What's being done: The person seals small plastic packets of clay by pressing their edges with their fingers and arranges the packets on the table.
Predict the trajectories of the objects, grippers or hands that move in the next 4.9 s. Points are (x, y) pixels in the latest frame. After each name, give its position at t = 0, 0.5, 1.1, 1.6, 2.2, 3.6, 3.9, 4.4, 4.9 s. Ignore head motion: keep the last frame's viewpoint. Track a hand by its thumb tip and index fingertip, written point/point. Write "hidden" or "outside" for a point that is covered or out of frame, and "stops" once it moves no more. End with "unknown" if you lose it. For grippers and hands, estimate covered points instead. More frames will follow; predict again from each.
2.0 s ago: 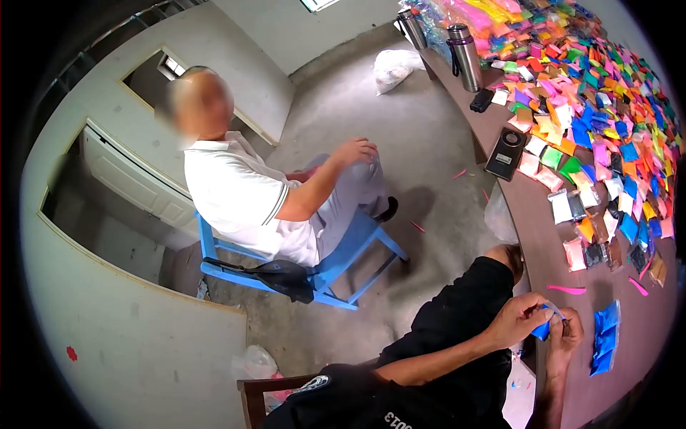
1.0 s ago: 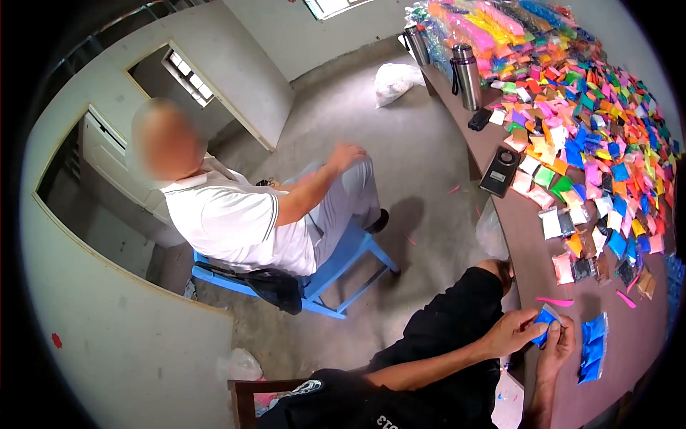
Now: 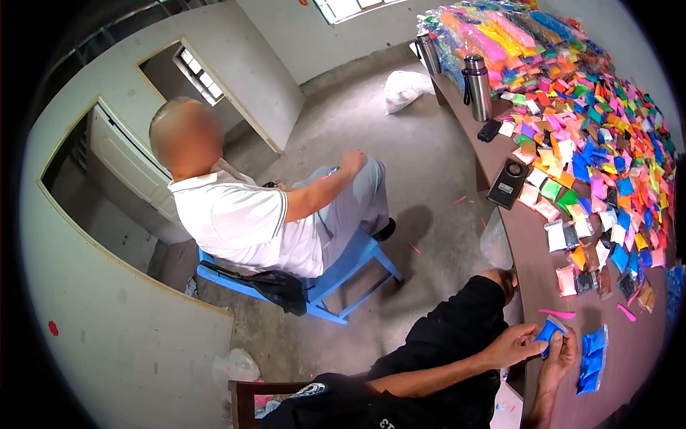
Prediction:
blue clay packet: (550, 336) (545, 334) (536, 340) (536, 346) (542, 343) (559, 332) (560, 333) (559, 335) (556, 337)
left hand: (545, 343)/(533, 345) (536, 344)/(543, 334) (537, 335)/(539, 331) (536, 334)/(536, 332) (544, 337)/(543, 335) (556, 340)/(554, 337) (556, 342)/(553, 338) (553, 339)/(555, 336) (561, 328)/(560, 328)
right hand: (558, 332)/(555, 330) (545, 339)/(551, 327) (540, 339)/(544, 333) (540, 341)/(541, 335) (551, 336)/(550, 332) (572, 330)/(567, 325) stops

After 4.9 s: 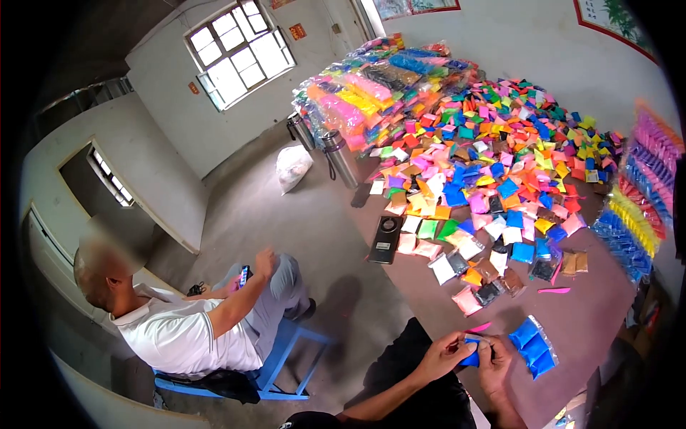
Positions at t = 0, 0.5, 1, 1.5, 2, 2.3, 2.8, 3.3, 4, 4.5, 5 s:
blue clay packet: (471, 352) (471, 351) (477, 353) (474, 349) (477, 344) (476, 348) (474, 351) (474, 355) (478, 362) (483, 363) (483, 362)
left hand: (471, 343)/(473, 342) (470, 341)/(475, 336) (475, 349)/(475, 347) (473, 351)/(464, 351) (472, 356)/(471, 351) (470, 354)/(470, 349) (473, 348)/(469, 349) (470, 344)/(470, 346) (470, 345)/(468, 336) (466, 335)/(465, 331) (465, 340)/(463, 339)
right hand: (484, 344)/(481, 342) (481, 345)/(477, 343) (488, 351)/(486, 347) (486, 348)/(483, 343) (487, 350)/(486, 345) (482, 352)/(482, 344) (479, 351)/(480, 344) (478, 352)/(479, 346) (483, 362)/(491, 353) (483, 382)/(492, 371) (480, 385)/(485, 372)

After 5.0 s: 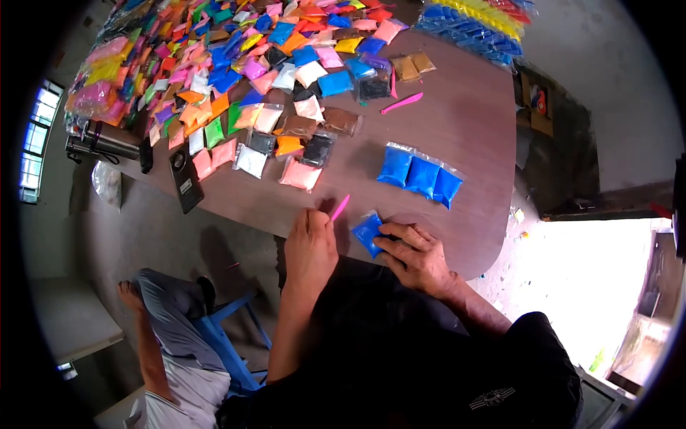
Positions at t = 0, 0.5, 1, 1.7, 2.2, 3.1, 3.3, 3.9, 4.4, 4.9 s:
blue clay packet: (369, 233) (367, 232) (372, 234) (369, 234) (445, 200) (449, 186) (447, 184) (444, 189) stops
blue clay packet: (224, 79) (224, 79) (224, 79) (224, 79) (224, 79) (224, 79) (224, 79) (224, 79) (224, 79) (239, 75)
pink plastic clay knife: (339, 209) (356, 215) (371, 206) (368, 238) (337, 216) (340, 216) (341, 209) (340, 203) (336, 203) (343, 206)
left hand: (328, 221)/(324, 221) (344, 223)/(341, 226) (358, 214)/(356, 216) (354, 248)/(351, 249) (329, 230)/(325, 228) (330, 230)/(326, 229) (330, 223)/(324, 221) (328, 213)/(319, 208) (321, 207)/(308, 220) (331, 217)/(320, 217)
right hand: (389, 255)/(382, 241) (391, 250)/(382, 242) (391, 254)/(383, 245) (391, 252)/(383, 243) (456, 225)/(460, 217) (452, 205)/(454, 195) (443, 208)/(444, 198) (314, 123)/(304, 112) (230, 82)/(224, 75) (237, 75)/(245, 68)

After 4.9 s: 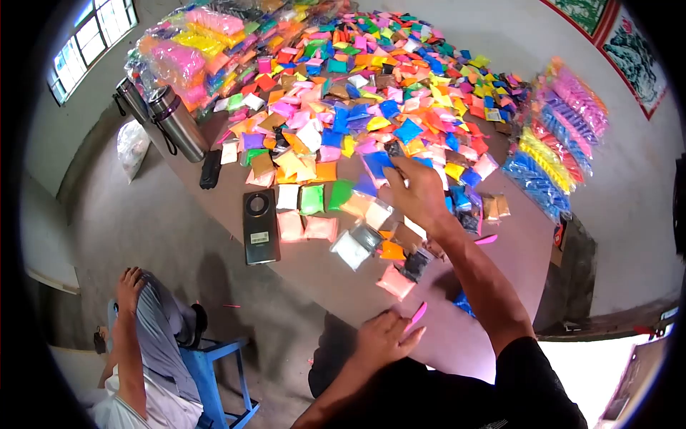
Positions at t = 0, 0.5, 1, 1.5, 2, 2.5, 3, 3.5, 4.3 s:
blue clay packet: (377, 164) (409, 330) (423, 358) (414, 353) (424, 347) (423, 343) (425, 340) (424, 343) (413, 349)
left hand: (417, 326)/(409, 325) (410, 337)/(408, 335) (421, 352)/(422, 350) (413, 351)/(413, 353) (430, 348)/(427, 346) (432, 354)/(429, 347) (434, 358)/(430, 359) (426, 360)/(424, 362) (411, 349)/(410, 346)
right hand: (389, 171)/(394, 166) (423, 343)/(418, 337) (429, 353)/(428, 355) (421, 345)/(420, 346) (435, 333)/(435, 339) (442, 335)/(438, 344) (440, 337)/(434, 345) (438, 334)/(433, 342) (438, 345)/(440, 338)

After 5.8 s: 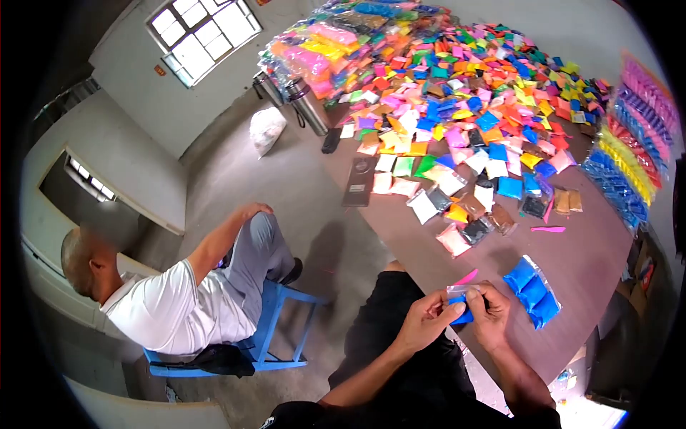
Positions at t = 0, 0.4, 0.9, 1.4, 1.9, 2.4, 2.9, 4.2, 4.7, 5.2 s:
blue clay packet: (460, 307) (457, 303) (459, 297) (460, 298) (464, 325) (450, 339) (457, 338) (465, 337) (469, 347) (461, 344)
left hand: (460, 302)/(465, 297) (457, 309)/(458, 308) (452, 310)/(453, 306) (448, 310)/(453, 300) (449, 325)/(455, 317) (439, 335)/(442, 329) (447, 337)/(451, 333) (454, 338)/(456, 339) (455, 364)/(453, 360) (445, 356)/(446, 353)
right hand: (469, 294)/(466, 293) (464, 295)/(459, 295) (463, 298)/(458, 297) (463, 298)/(459, 297) (455, 335)/(457, 320) (455, 337)/(454, 335) (465, 333)/(464, 334) (472, 337)/(470, 336) (471, 355)/(469, 349) (460, 354)/(458, 347)

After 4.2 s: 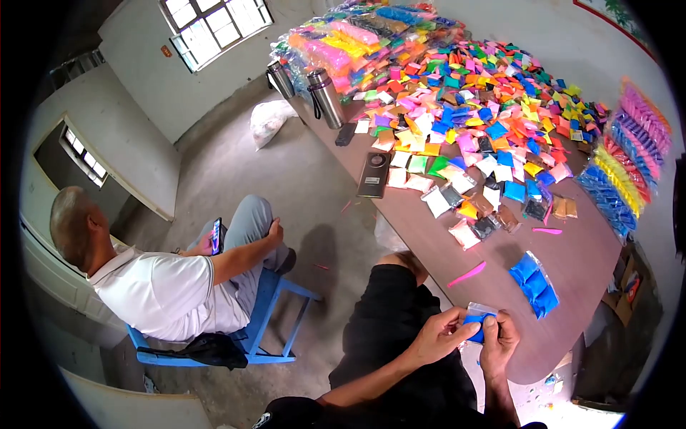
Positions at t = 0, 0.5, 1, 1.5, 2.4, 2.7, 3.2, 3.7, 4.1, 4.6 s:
blue clay packet: (478, 323) (482, 332) (475, 329) (457, 318) (496, 303) (500, 293) stops
blue clay packet: hidden hidden hidden hidden (449, 115) (449, 115) (449, 115) (449, 115) (448, 116) (464, 196)
left hand: (473, 320)/(472, 322) (472, 346)/(469, 343) (465, 337)/(464, 336) (446, 316)/(448, 314) (502, 298)/(494, 299) (508, 290)/(506, 276) (508, 288)/(502, 271) (456, 158)/(450, 148) (447, 134)/(440, 125) (452, 190)/(448, 206)
right hand: (487, 320)/(485, 320) (489, 337)/(485, 332) (480, 335)/(476, 329) (462, 318)/(460, 315) (504, 308)/(513, 298) (503, 318)/(514, 304) (503, 314)/(511, 304) (504, 323)/(507, 315) stops

